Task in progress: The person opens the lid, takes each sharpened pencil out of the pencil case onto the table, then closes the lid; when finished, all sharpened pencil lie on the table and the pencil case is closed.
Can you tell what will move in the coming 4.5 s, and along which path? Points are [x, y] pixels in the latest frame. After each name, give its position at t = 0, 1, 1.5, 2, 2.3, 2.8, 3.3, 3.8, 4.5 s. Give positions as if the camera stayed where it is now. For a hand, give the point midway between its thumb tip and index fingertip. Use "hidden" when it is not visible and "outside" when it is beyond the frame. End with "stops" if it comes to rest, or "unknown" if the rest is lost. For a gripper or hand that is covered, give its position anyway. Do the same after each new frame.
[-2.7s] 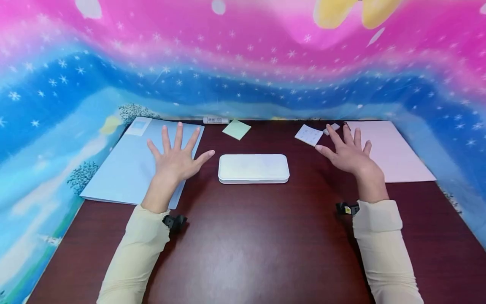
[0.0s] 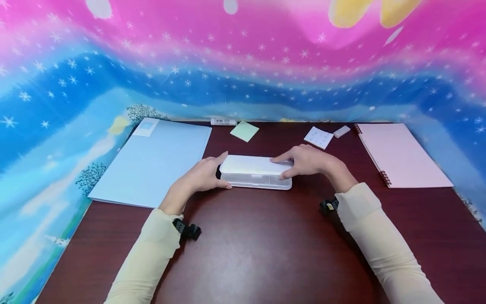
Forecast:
white pencil case: [257, 171] [258, 164] [259, 161] stops
yellow sharpened pencil: hidden hidden hidden hidden [255, 165] [274, 161] [301, 159] [320, 157] [328, 162]
right hand: [271, 169] [262, 143] [265, 146] [267, 167] [266, 168] [281, 162] [306, 159] [329, 158] [338, 162]

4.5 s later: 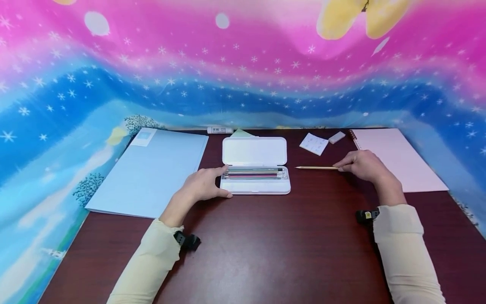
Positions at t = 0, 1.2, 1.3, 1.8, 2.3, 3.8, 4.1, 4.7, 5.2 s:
red sharpened pencil: [254, 175] [254, 175] [254, 175] [254, 175] [254, 175] [253, 174] [260, 172] [286, 164] [306, 167]
right hand: [333, 167] [332, 168] [331, 168] [331, 168] [310, 160] [266, 174] [272, 169] [299, 163] [318, 167]

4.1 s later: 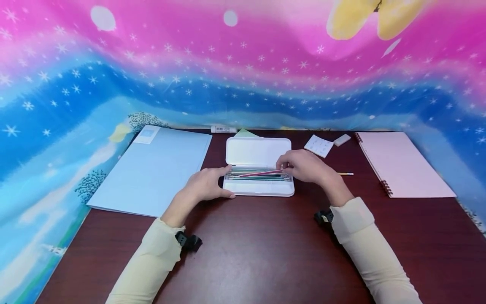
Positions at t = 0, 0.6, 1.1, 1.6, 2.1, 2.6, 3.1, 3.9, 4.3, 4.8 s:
red sharpened pencil: [264, 173] [292, 166] [313, 169] [323, 169] [327, 176] [329, 182] [328, 181] [328, 176] stops
right hand: [276, 171] [304, 165] [323, 169] [338, 171] [340, 176] [339, 178] [333, 178] [332, 175] [308, 172] [272, 181]

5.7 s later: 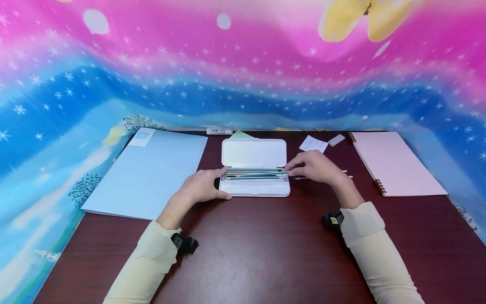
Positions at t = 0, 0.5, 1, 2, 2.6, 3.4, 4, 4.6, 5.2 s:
green sharpened pencil: [267, 173] [303, 173] [316, 173] [321, 175] stops
right hand: [283, 172] [316, 172] [331, 172] [335, 172] [337, 172] [302, 169] [264, 179] [265, 181] [267, 177]

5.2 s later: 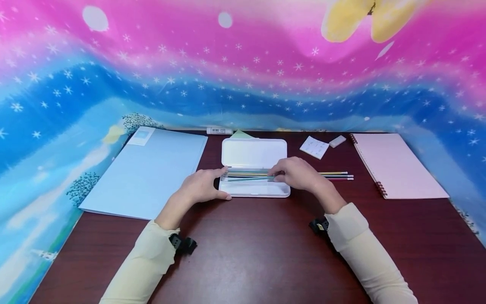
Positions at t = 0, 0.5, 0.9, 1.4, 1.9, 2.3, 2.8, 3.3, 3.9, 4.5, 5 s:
green sharpened pencil: [254, 178] [276, 169] [294, 164] [313, 162] [319, 164] [322, 166] [322, 167] [322, 168] stops
right hand: [268, 177] [294, 169] [309, 166] [326, 163] [332, 164] [333, 166] [332, 167] [331, 167] [330, 168] [329, 168] [318, 163]

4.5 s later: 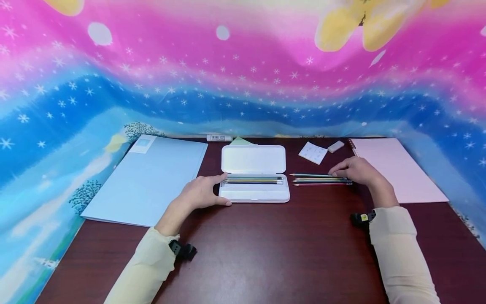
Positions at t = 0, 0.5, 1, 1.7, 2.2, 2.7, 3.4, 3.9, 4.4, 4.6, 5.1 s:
green sharpened pencil: [253, 182] [253, 182] [253, 182] [251, 183] [253, 184] [261, 181] [309, 174] [323, 183] stops
right hand: [327, 173] [316, 168] [279, 181] [266, 187] [268, 185] [275, 177] [325, 172] [340, 180] stops

